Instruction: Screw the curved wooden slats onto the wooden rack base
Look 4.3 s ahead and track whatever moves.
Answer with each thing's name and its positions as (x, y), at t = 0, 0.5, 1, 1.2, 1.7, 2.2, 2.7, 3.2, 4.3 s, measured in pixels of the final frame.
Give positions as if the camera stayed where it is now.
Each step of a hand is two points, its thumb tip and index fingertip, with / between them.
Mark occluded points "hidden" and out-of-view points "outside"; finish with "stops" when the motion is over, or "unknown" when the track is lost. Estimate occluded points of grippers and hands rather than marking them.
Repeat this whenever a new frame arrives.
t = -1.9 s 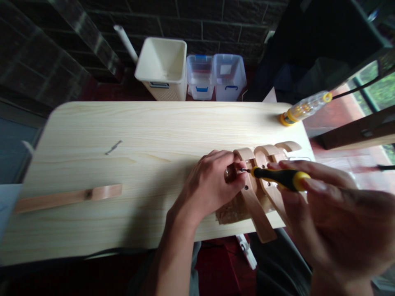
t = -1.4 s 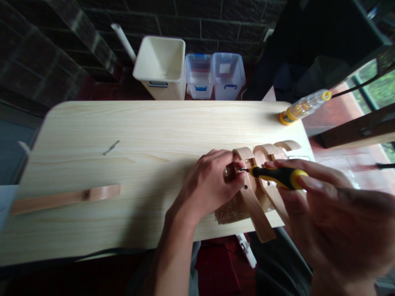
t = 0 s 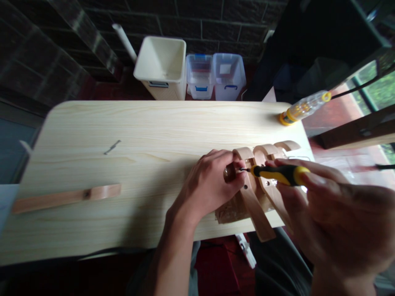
right hand: (276, 187)/(277, 173) (279, 189)/(278, 176) (278, 192)/(284, 173) (279, 187)/(282, 168) (280, 188)/(282, 174) (279, 189)/(287, 167) (280, 190)/(285, 169) (281, 191)/(295, 175) (280, 191)/(300, 178)

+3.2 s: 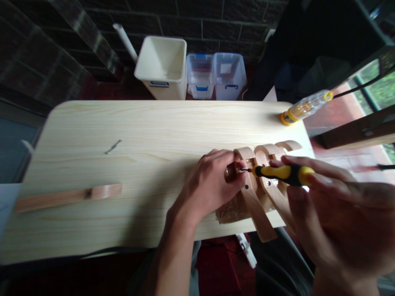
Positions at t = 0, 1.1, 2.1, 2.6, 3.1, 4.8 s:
right hand: (282, 191)/(296, 175) (281, 192)/(302, 178) (280, 191)/(284, 178) (277, 193)/(296, 177) (278, 192)/(290, 179) (277, 187)/(281, 184)

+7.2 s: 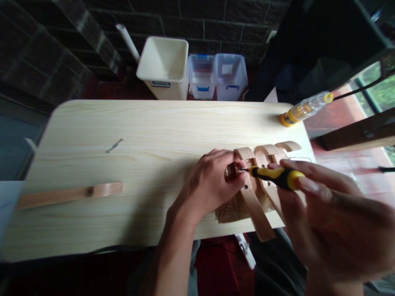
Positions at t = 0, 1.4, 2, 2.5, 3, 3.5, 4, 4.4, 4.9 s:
yellow and black screwdriver: (276, 176) hidden (276, 177) (281, 173) (283, 169) (276, 168) (282, 168) (283, 174) (279, 182)

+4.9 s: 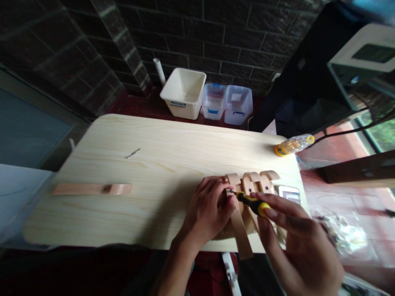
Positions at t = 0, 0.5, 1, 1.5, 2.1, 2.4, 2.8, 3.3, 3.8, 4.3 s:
left hand: (230, 195)/(232, 190) (230, 196)/(233, 190) (230, 194)/(234, 190) (230, 195)/(233, 191) (230, 195)/(233, 191) (230, 198)/(234, 191) (225, 196)/(230, 189) (231, 196)/(236, 188) (229, 190)/(232, 173) (232, 188)/(238, 175)
right hand: (258, 223)/(261, 216) (263, 217)/(251, 199) (265, 215)/(256, 203) (263, 217)/(258, 205) (268, 218)/(266, 205) (265, 220)/(266, 202) (260, 217)/(262, 198) (263, 209)/(255, 191) (257, 213)/(253, 193) (261, 214)/(255, 195)

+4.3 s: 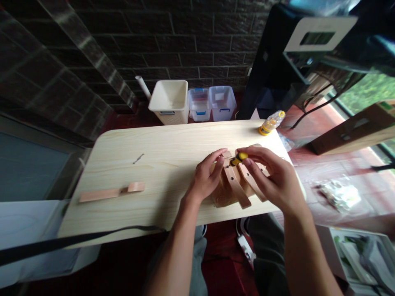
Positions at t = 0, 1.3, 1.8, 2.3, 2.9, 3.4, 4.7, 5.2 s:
wooden rack base with curved slats: (238, 179) (249, 181) (244, 179) (238, 179) stops
left hand: (224, 159)/(228, 151) (241, 159)/(238, 151) (238, 156)/(234, 147) (235, 149)/(230, 145) (235, 150)/(231, 145) (236, 149)/(233, 147) (239, 155)/(233, 151) (235, 153)/(234, 148)
right hand: (243, 163)/(238, 154) (272, 180)/(267, 177) (277, 159)/(262, 154) (258, 163)/(255, 154) stops

